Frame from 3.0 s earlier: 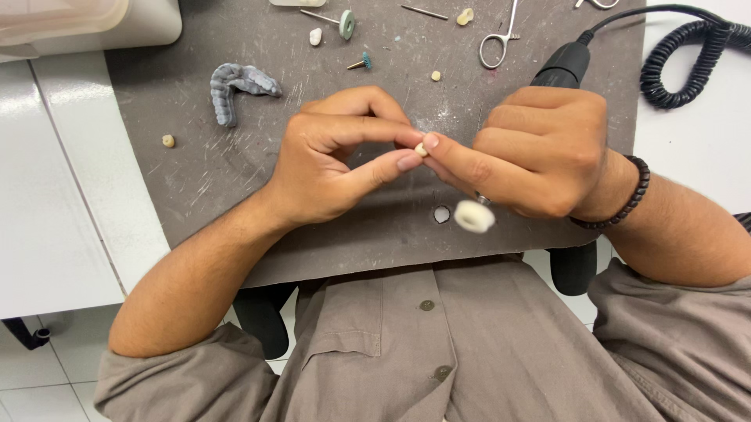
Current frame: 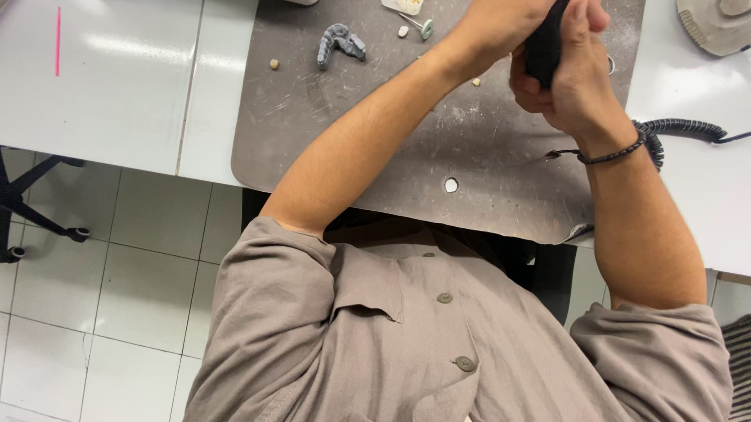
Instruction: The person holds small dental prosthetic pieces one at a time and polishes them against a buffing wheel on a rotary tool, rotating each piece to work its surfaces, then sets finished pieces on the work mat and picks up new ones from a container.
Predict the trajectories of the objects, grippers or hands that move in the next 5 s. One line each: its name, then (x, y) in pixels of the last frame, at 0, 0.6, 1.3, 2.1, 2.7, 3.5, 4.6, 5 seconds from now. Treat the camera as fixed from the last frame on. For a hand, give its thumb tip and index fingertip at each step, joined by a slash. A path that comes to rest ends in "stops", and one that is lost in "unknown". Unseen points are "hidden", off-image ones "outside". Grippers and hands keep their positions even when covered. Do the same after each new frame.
black rotary handpiece: (544, 45) (538, 31) (529, 339) (549, 373) (598, 152) (580, 181) (572, 192) (584, 183)
white buffing wheel: hidden hidden hidden (394, 379) (438, 183) (465, 60) stops
right hand: outside/(514, 48) (513, 52)/(550, 62) (518, 351)/(580, 311) (567, 391)/(614, 352) (567, 154)/(604, 155) (560, 190)/(591, 191) (551, 199)/(587, 199) (555, 187)/(596, 191)

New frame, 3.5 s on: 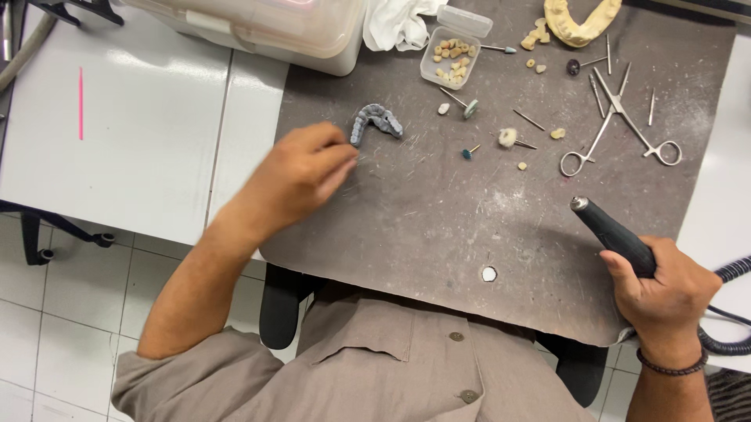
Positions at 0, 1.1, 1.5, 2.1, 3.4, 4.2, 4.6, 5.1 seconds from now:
black rotary handpiece: (622, 244) (612, 255) (627, 249) (635, 256) (624, 249) (626, 238) (620, 242) (621, 246)
small ivory dental crown: (473, 222) (473, 222) (473, 222) (473, 222) (284, 136) (305, 155) (307, 166) (310, 172)
left hand: (351, 170)/(350, 160) (235, 104)/(225, 94) (259, 120)/(255, 117) (252, 110)/(248, 107) (296, 145)/(289, 139) (309, 159)/(306, 159) (306, 174)/(305, 165) (304, 179)/(304, 168)
right hand: (599, 253)/(634, 255) (588, 262)/(628, 263) (594, 251)/(639, 257) (608, 262)/(650, 262) (600, 258)/(646, 260) (604, 253)/(648, 252) (600, 255)/(645, 255) (600, 258)/(645, 258)

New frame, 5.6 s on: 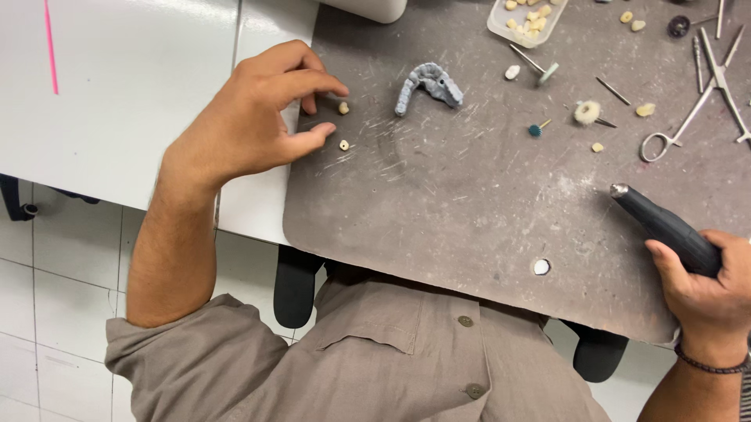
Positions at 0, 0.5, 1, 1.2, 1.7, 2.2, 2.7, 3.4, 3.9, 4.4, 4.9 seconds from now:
black rotary handpiece: (675, 234) (698, 256) (708, 260) (706, 260) (702, 260) (707, 259) (708, 256) (708, 257) (708, 255) (691, 248) (656, 204)
small ivory dental crown: (344, 108) (345, 119) (345, 110) (346, 127) (349, 134) (344, 135) (343, 141) (340, 144) (340, 143) (343, 135) (445, 154)
left hand: (325, 125)/(340, 100) (341, 134)/(349, 122) (351, 135)/(353, 116) (343, 142)/(348, 134) (346, 151)/(349, 143) (341, 157)/(351, 141) (339, 159)/(352, 142) (334, 160)/(346, 147) (339, 156)/(339, 147) (340, 141)/(334, 136) (440, 151)/(430, 151)
right hand: (649, 248)/(693, 250) (667, 266)/(693, 267) (677, 268)/(687, 257) (678, 271)/(688, 257) (677, 270)/(686, 257) (678, 266)/(688, 257) (681, 268)/(694, 255) (681, 270)/(691, 257) (681, 267)/(690, 258) (664, 258)/(693, 262) (638, 218)/(690, 183)

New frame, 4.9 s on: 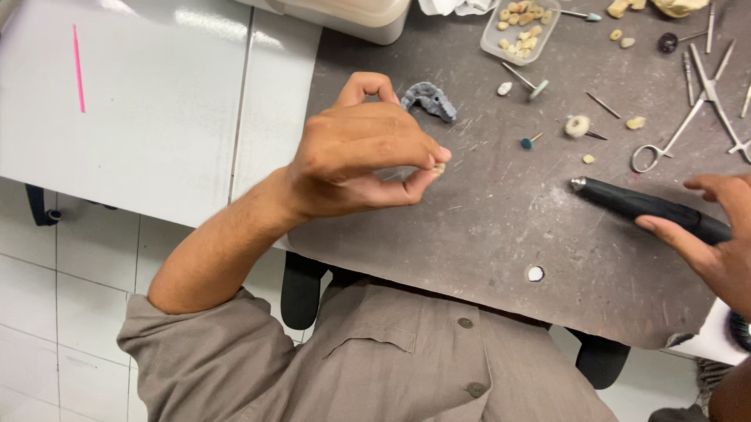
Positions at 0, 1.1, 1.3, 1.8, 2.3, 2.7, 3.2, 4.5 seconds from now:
small ivory dental crown: (439, 168) (544, 201) (549, 199) (526, 208) (508, 210) (508, 210) hidden hidden
left hand: (435, 164)/(424, 165) (537, 208)/(545, 180) (539, 207)/(563, 186) (486, 241)/(523, 209) (380, 180)/(375, 158) (350, 159)/(340, 144) stops
right hand: (640, 225)/(692, 191) (562, 206)/(557, 181) (561, 206)/(561, 174) (539, 216)/(526, 199) (535, 202)/(523, 198) (487, 261)/(475, 225) (494, 242)/(483, 228) (533, 213)/(537, 209)

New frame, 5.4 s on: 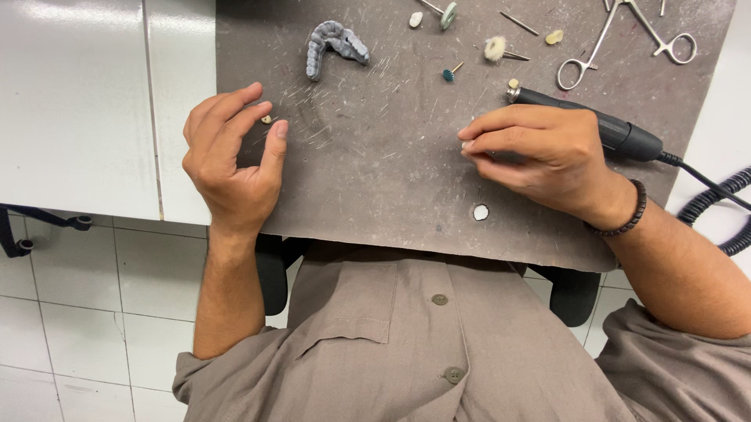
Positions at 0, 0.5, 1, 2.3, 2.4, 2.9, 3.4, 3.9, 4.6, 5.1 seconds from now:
small ivory dental crown: (467, 144) (459, 149) (451, 154) (454, 153) (454, 153) (454, 154) (453, 153) (455, 154) (408, 147) (412, 148)
left hand: (281, 126)/(269, 111) (282, 126)/(269, 112) (280, 126)/(268, 111) (226, 114)/(226, 108) (226, 114)/(226, 108) (252, 127)/(245, 106) (274, 128)/(259, 114) (275, 128)/(262, 116) (285, 125)/(271, 116) (286, 126)/(271, 115)
right hand: (471, 159)/(473, 149) (465, 167)/(454, 153) (467, 166)/(455, 153) (461, 161)/(457, 143) (461, 161)/(457, 143) (459, 162)/(456, 142) (460, 163)/(455, 143) (457, 170)/(457, 145) (416, 152)/(398, 134) (423, 152)/(406, 133)

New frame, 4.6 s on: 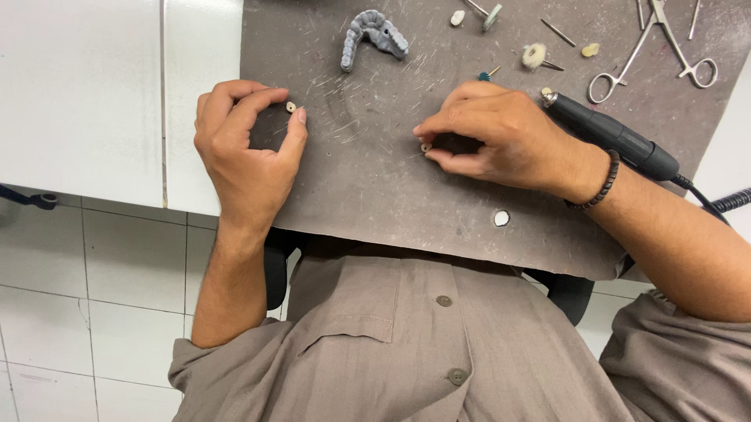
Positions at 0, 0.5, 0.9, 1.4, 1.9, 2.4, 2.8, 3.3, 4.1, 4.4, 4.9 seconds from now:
small ivory dental crown: (426, 147) (431, 148) (490, 154) (493, 152) (487, 148) (491, 138) (487, 133) (481, 128) (477, 131) stops
left hand: (300, 114)/(287, 104) (301, 115)/(287, 102) (295, 115)/(285, 106) (292, 111)/(283, 99) (295, 108)/(284, 97) (300, 102)/(287, 92) (302, 94)/(289, 85) (297, 86)/(284, 76) (427, 189)/(411, 129) (447, 243)/(449, 179) (453, 186)/(427, 120)
right hand: (435, 153)/(420, 133) (442, 153)/(430, 133) (488, 162)/(498, 148) (491, 166)/(499, 143) (487, 159)/(490, 143) (496, 152)/(491, 131) (493, 143)/(489, 129) (484, 138)/(483, 125) (480, 139)/(478, 127) stops

